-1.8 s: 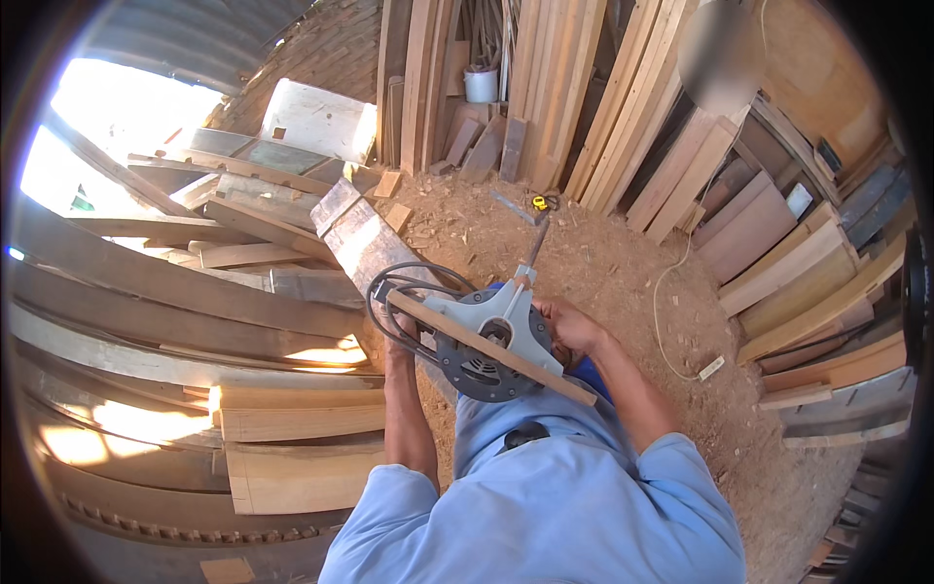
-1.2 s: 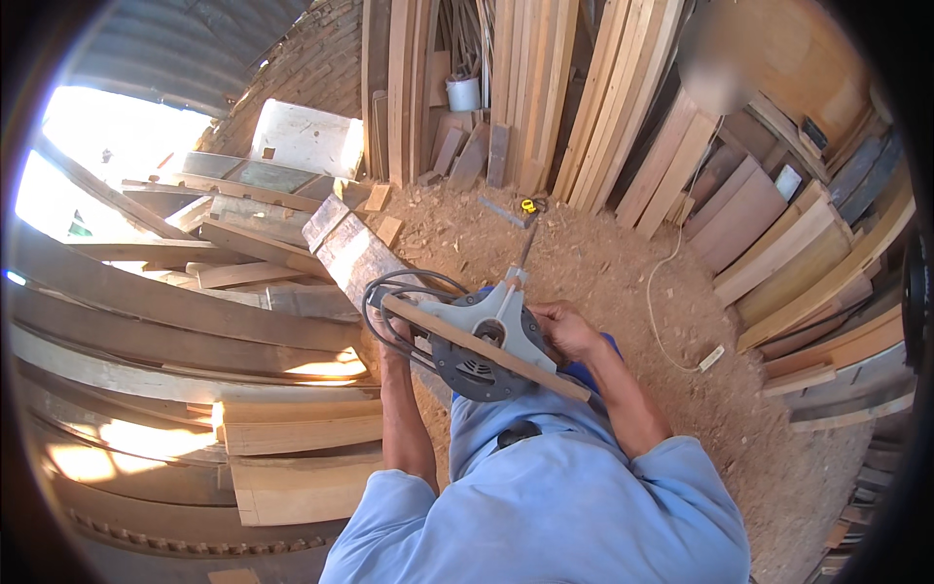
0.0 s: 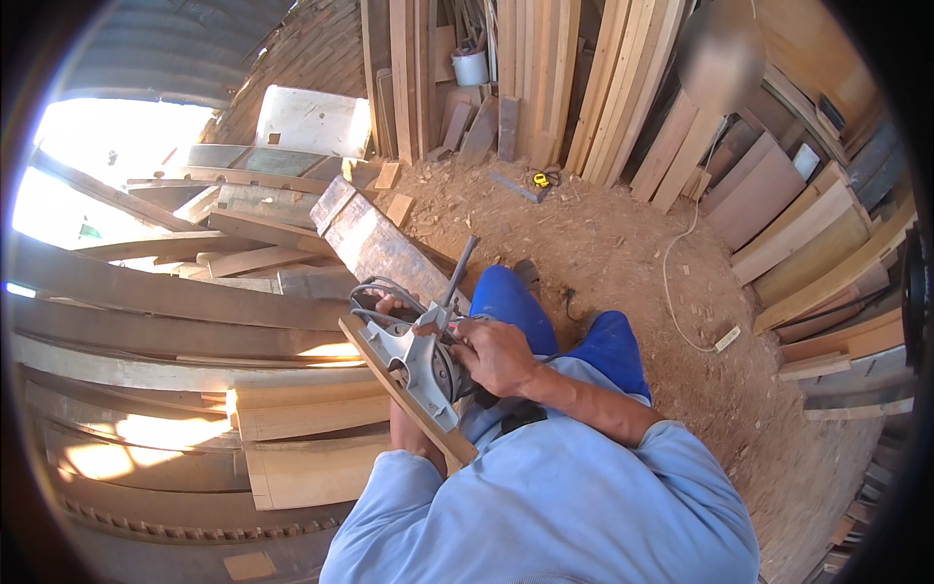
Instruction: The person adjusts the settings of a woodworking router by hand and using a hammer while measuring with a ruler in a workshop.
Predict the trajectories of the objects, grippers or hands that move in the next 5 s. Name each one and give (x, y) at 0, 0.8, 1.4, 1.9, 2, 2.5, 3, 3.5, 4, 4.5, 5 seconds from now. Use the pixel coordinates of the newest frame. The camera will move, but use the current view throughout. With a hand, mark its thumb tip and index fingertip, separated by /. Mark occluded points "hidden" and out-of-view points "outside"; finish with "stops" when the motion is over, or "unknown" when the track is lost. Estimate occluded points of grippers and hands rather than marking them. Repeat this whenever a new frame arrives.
grey electric router with wooden fence and black cord: (426, 362) (441, 352) (471, 319) (510, 320) (509, 324) (499, 318) (517, 314) (504, 307) (504, 317) (515, 292) (504, 299)
left hand: (393, 299)/(388, 299) (394, 291)/(389, 289) (406, 279)/(399, 277) (426, 284)/(416, 257) (416, 296)/(416, 264) (387, 273)/(382, 262) (414, 278)/(426, 264) (410, 277)/(418, 263) (414, 267)/(421, 262) (402, 257)/(413, 253) (386, 277)/(401, 268)
right hand: (456, 347)/(463, 345) (469, 329)/(478, 330) (514, 316)/(510, 318) (540, 320)/(532, 308) (540, 321)/(532, 309) (537, 317)/(530, 311) (551, 307)/(544, 306) (569, 236)/(561, 228) (445, 255)/(433, 247) (446, 360)/(453, 340) (641, 251)/(640, 262)

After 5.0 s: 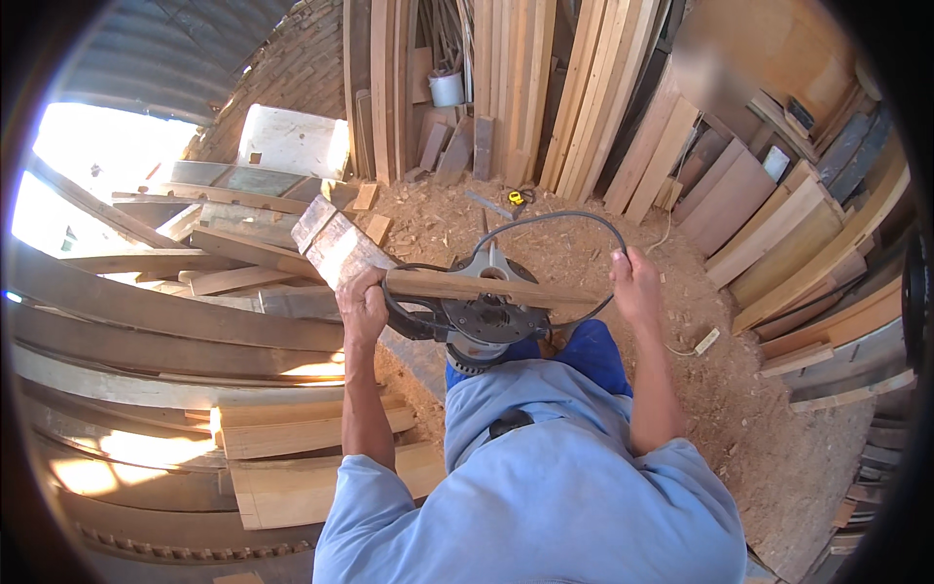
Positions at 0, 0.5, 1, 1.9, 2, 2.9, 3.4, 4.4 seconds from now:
grey electric router with wooden fence and black cord: (486, 307) (470, 313) (490, 315) (498, 328) (493, 330) (440, 329) (432, 335) (425, 333)
left hand: (371, 287)/(385, 279) (355, 303)/(369, 295) (375, 307)/(384, 298) (385, 324)/(391, 313) (383, 325)/(389, 314) (385, 296)/(350, 284) (385, 301)/(357, 272) (374, 307)/(350, 274)
right hand: (615, 254)/(615, 266) (592, 245)/(595, 249) (533, 229)/(542, 204) (504, 223)/(499, 214) (483, 245)/(474, 229) (472, 247)/(461, 255) (513, 291)/(499, 282) (571, 280)/(565, 283)

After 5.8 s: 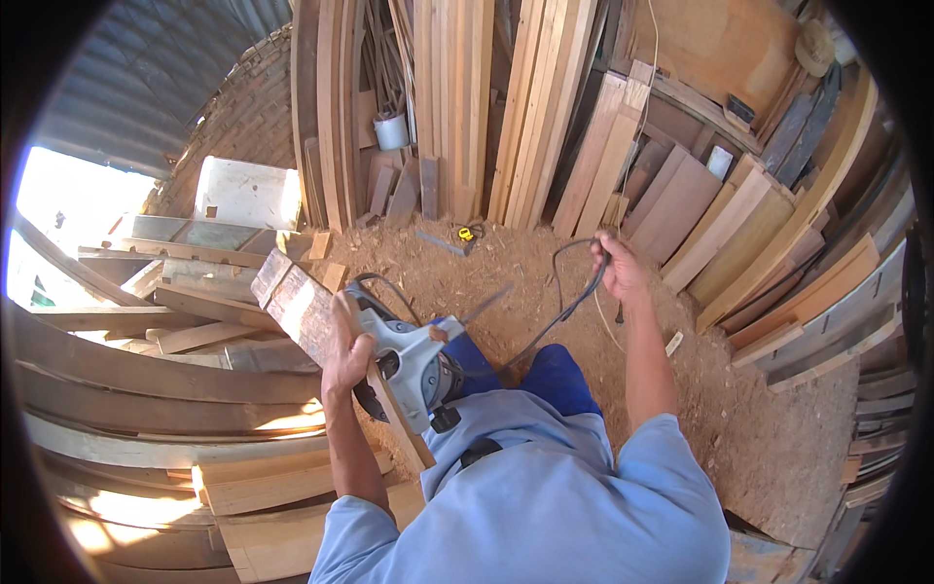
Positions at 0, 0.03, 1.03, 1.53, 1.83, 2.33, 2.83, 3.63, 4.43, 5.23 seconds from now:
grey electric router with wooden fence and black cord: (409, 368) (409, 366) (414, 397) (418, 388) (413, 387) (402, 390) (405, 390) (413, 387) (403, 392) (424, 387)
left hand: (363, 339)/(334, 298) (367, 339)/(338, 294) (417, 347)/(405, 322) (412, 337)/(412, 329) (406, 337)/(404, 331) (385, 344)/(387, 340) (392, 337)/(392, 337) (398, 335)/(399, 335) (383, 342)/(383, 343) (422, 355)/(424, 344)
right hand: (602, 236)/(600, 237) (601, 229)/(598, 231) (406, 307)/(403, 299) (521, 234)/(517, 237) (590, 242)/(588, 242) (646, 240)/(635, 231) (530, 289)/(521, 286) (482, 280)/(473, 262) (508, 342)/(511, 340) (473, 285)/(465, 277)

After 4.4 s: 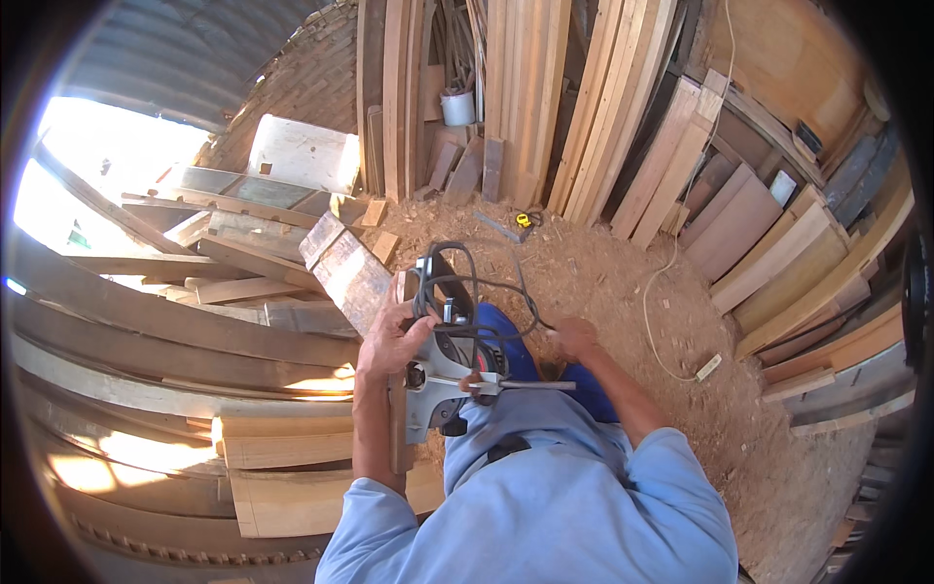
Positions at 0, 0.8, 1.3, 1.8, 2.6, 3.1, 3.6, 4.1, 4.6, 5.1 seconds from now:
grey electric router with wooden fence and black cord: (444, 372) (466, 372) (462, 379) (458, 377) (453, 372) (467, 372) (458, 383) (472, 393) (484, 398) (486, 395)
left hand: (432, 319)/(432, 319) (470, 339)/(474, 329) (470, 343)/(466, 332) (463, 338)/(458, 331) (431, 321)/(440, 307) (439, 312)/(419, 262) (433, 269)/(464, 262) (444, 273)/(469, 280) (469, 266)/(479, 283) (473, 254)/(487, 269)
right hand: (555, 336)/(558, 334) (531, 274)/(524, 264) (528, 239)/(517, 232) (535, 314)/(521, 292) (645, 299)/(651, 288) (471, 330)/(469, 320) (464, 356)/(467, 348) (475, 348)/(487, 354) (463, 317)/(480, 318) (450, 322)/(452, 314)

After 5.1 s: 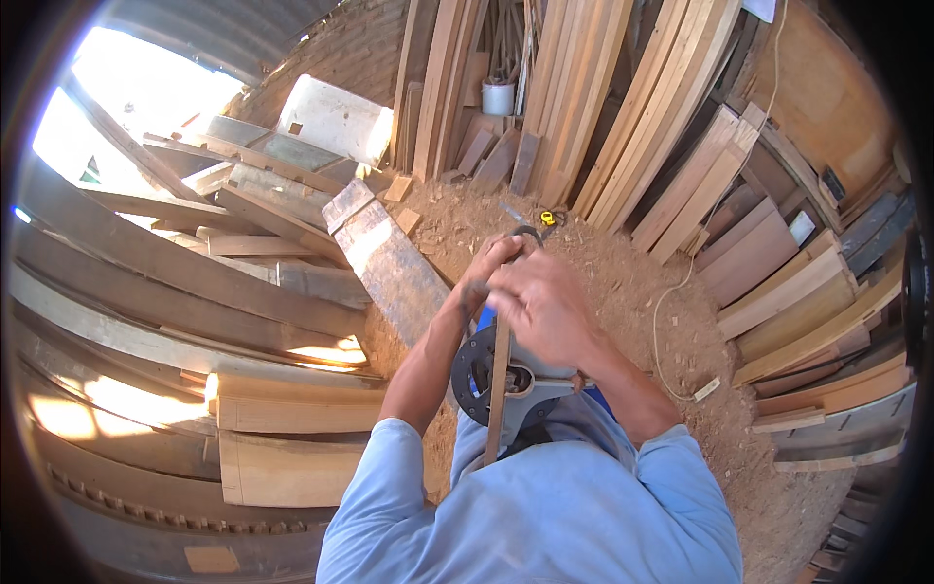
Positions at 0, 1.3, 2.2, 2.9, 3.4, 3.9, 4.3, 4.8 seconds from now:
grey electric router with wooden fence and black cord: (511, 380) (460, 340) hidden hidden hidden hidden hidden (486, 336)
left hand: (518, 237)/(528, 254) (412, 241)/(438, 251) unknown
right hand: (500, 297)/(501, 291) (511, 356)/(514, 364) (503, 354)/(502, 351) (472, 323)/(465, 317) (495, 319)/(494, 325) (490, 341)/(498, 340) (521, 296)/(519, 303) (590, 236)/(578, 233)

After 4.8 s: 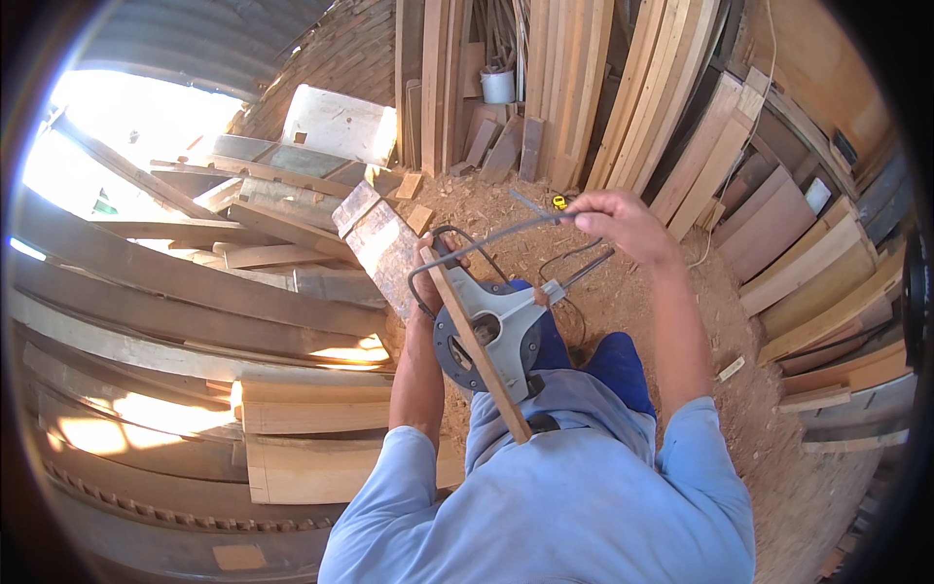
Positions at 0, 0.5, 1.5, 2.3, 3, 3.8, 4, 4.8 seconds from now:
grey electric router with wooden fence and black cord: (492, 330) (516, 300) (497, 303) (508, 314) (492, 317) (481, 338) (467, 342) (477, 340)
left hand: (422, 234)/(448, 243) (416, 243)/(434, 242) (393, 266)/(413, 263) (402, 293)/(418, 295) (394, 266)/(415, 265) (417, 254)/(433, 247) (421, 250)/(441, 242) (417, 241)/(445, 242)
right hand: (581, 222)/(570, 220) (568, 448)/(559, 438) (574, 330)/(561, 314) (561, 315)/(550, 305) (529, 362)/(530, 337) (542, 320)/(532, 306) (539, 332)/(525, 321) (550, 333)/(565, 290)

